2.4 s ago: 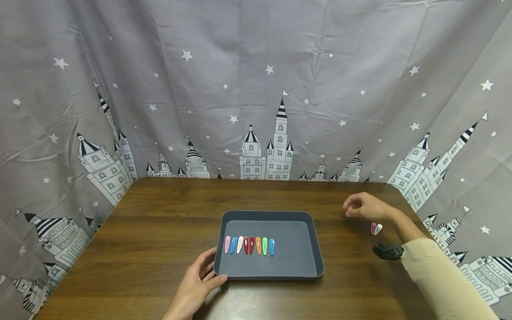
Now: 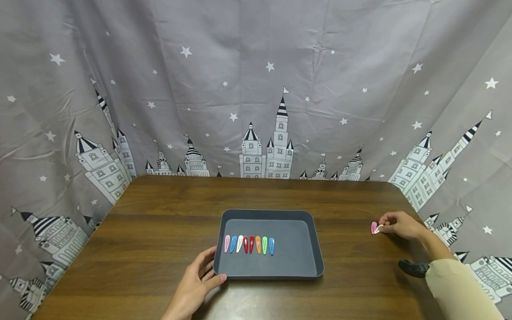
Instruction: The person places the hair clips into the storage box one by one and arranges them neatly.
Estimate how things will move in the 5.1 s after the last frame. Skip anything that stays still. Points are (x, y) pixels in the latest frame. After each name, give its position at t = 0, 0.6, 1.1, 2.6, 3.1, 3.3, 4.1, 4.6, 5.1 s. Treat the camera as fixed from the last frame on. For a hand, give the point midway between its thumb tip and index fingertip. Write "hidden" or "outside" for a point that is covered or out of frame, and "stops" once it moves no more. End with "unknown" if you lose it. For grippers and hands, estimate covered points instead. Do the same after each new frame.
white snap hair clip: (378, 229) (377, 225) (369, 218) (329, 215) (316, 217) (311, 219) (291, 231) (282, 241) (280, 248)
right hand: (369, 228) (373, 227) (361, 218) (321, 214) (309, 215) (304, 216) (282, 226) (272, 235) (269, 241)

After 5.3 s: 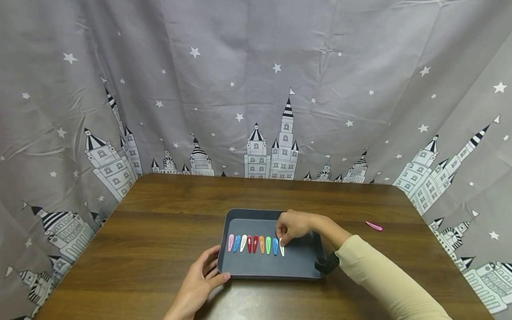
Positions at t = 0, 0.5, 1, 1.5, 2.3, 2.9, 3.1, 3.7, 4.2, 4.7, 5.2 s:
right hand: (272, 242) (273, 241) (277, 234) (292, 223) (317, 209) (329, 208) (335, 208) (348, 210) (359, 215) (365, 224) (366, 227)

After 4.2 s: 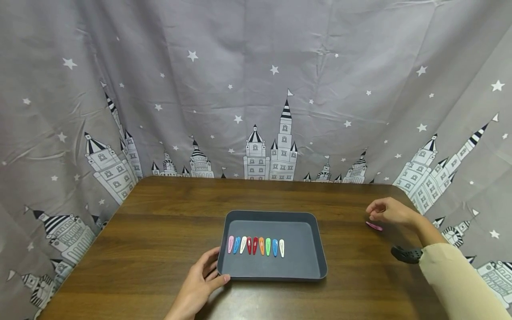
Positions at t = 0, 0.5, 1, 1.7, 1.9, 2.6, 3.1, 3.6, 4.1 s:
bright pink snap hair clip: (374, 226) (374, 226) (375, 225) (372, 225) (368, 221) (357, 217) (346, 218) (332, 217) (320, 220)
right hand: (359, 215) (365, 225) (366, 228) (363, 226) (359, 223) (347, 218) (336, 217) (323, 217) (310, 218)

